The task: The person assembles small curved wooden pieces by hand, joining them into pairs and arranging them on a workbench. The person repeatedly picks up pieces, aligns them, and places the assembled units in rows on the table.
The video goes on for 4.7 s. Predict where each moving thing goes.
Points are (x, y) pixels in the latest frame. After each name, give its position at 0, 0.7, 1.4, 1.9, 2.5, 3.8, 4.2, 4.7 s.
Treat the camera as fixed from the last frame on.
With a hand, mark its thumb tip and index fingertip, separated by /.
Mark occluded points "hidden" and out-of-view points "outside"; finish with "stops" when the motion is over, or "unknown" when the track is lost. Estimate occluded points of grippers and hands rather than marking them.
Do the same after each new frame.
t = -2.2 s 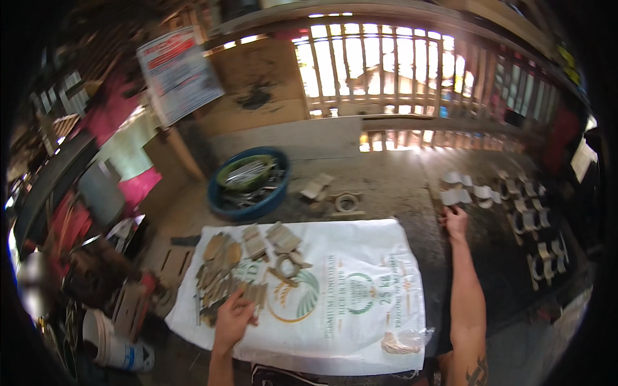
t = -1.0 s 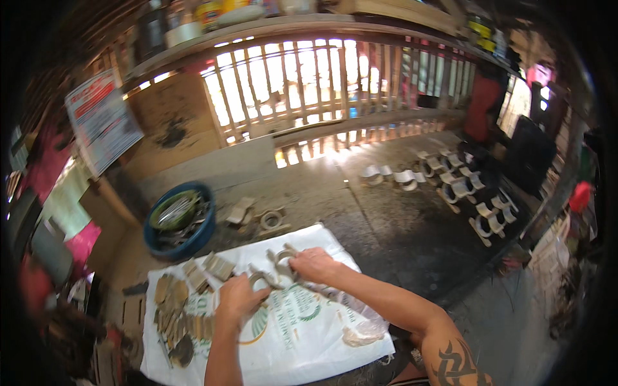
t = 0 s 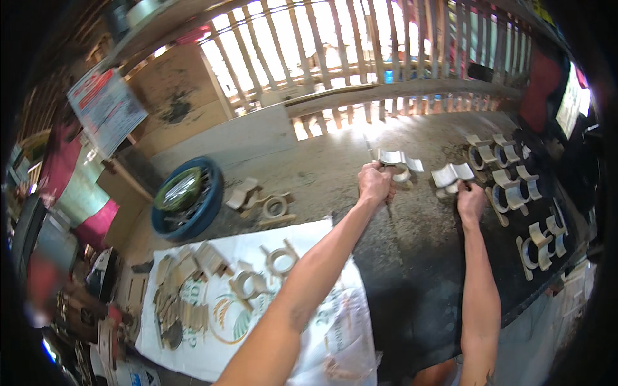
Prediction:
wooden ring stand with curved wings: (399, 166) (223, 312) (218, 316) stops
wooden ring stand with curved wings: (451, 179) (278, 325) stops
wooden ring stand with curved wings: (275, 207) (275, 207) (275, 207) (280, 201) (326, 275) (312, 313) stops
wooden ring stand with curved wings: (244, 195) (244, 195) (244, 195) (256, 188) (227, 181) (251, 381) outside outside
small plastic bag of white glue: (344, 369) (344, 369) (344, 369) (344, 369) (344, 369) (368, 358) outside outside
left hand: (391, 169)/(393, 173) (230, 293)/(225, 294) (251, 210)/(232, 186) (255, 201)/(242, 179) (228, 189)/(212, 157) outside/(248, 360) outside/(259, 371) outside
right hand: (458, 181)/(462, 184) (305, 301)/(316, 295) (295, 208)/(311, 208) (293, 199)/(303, 197) (346, 263)/(355, 260) (342, 368)/(338, 353) outside outside

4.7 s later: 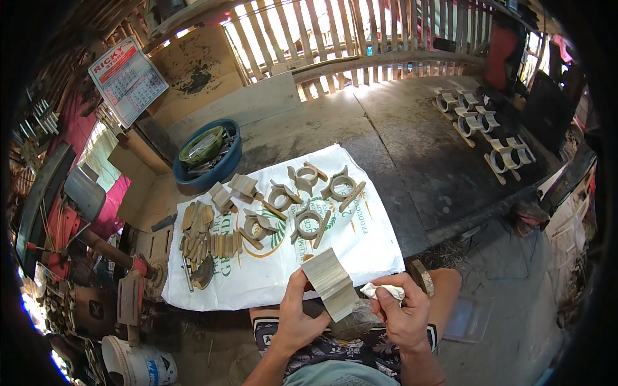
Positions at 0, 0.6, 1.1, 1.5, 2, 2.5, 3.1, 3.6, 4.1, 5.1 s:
wooden ring stand with curved wings: (330, 284) (339, 281) (341, 279) (341, 280) (340, 285) (340, 289) (339, 282) (340, 282) (339, 282) (298, 286)
small plastic bag of white glue: (383, 291) (369, 308) (369, 312) (369, 311) (380, 303) (388, 300) (372, 316) (368, 317) (371, 316) (383, 241)
left hand: (339, 304)/(316, 265) (345, 306)/(321, 265) (347, 305)/(324, 266) (347, 305)/(326, 267) (345, 307)/(325, 268) (341, 311)/(323, 271) (338, 304)/(320, 265) (338, 305)/(322, 266) (340, 304)/(321, 266) (306, 308)/(277, 272)
right hand: (374, 293)/(369, 279) (353, 307)/(356, 295) (349, 307)/(355, 297) (351, 304)/(357, 296) (361, 298)/(368, 288) (368, 293)/(375, 285) (354, 311)/(362, 299) (348, 309)/(354, 302) (352, 307)/(358, 302) (373, 245)/(378, 236)

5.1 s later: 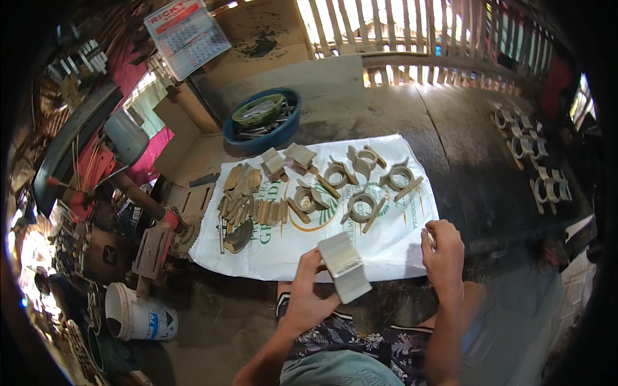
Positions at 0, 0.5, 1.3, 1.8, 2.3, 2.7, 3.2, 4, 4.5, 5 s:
wooden ring stand with curved wings: (344, 267) (219, 257) (296, 262) (350, 259) (370, 268) (373, 272) (374, 271) (371, 250) (387, 236) (378, 239)
small plastic bag of white glue: (431, 239) (438, 229) stops
short flat wooden stick: (285, 211) (283, 205) (333, 249) (412, 257) (417, 265) (408, 267) (409, 264) (385, 225) (398, 215) (399, 228)
left hand: (345, 291)/(326, 249) (218, 262)/(224, 242) (289, 280)/(283, 258) (336, 276)/(334, 250) (350, 283)/(362, 257) (352, 286)/(364, 259) (351, 286)/(364, 258) (358, 251)/(364, 242) (373, 247)/(380, 240) (370, 261)/(374, 239)
right hand: (422, 241)/(429, 233) (292, 220)/(295, 218) (347, 261)/(347, 253) (406, 270)/(401, 248) (400, 279)/(400, 256) (394, 278)/(393, 257) (393, 277)/(394, 256) (427, 251)/(417, 244) (384, 273)/(401, 247) (406, 280)/(422, 260)

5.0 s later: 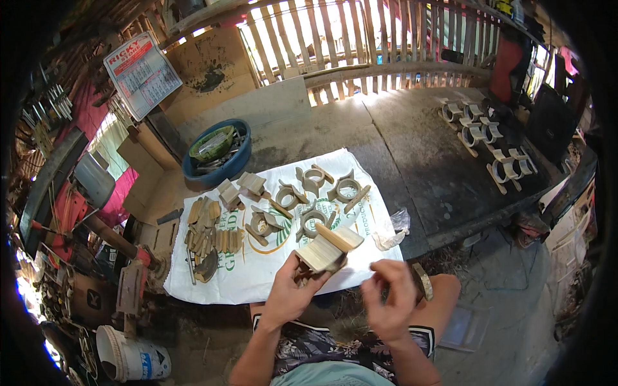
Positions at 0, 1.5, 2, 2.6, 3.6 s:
wooden ring stand with curved wings: (327, 251) (350, 269) (343, 257) (342, 260) (300, 268)
short flat wooden stick: (332, 237) (366, 264) (343, 236) (342, 236) (291, 243)
left hand: (323, 272)/(325, 252) (333, 293)/(341, 268) (324, 262)/(334, 252) unknown
right hand: (359, 285)/(369, 264) (368, 274)/(369, 264) (376, 264)/(372, 258) (360, 270)/(353, 255) (373, 254)/(378, 239)

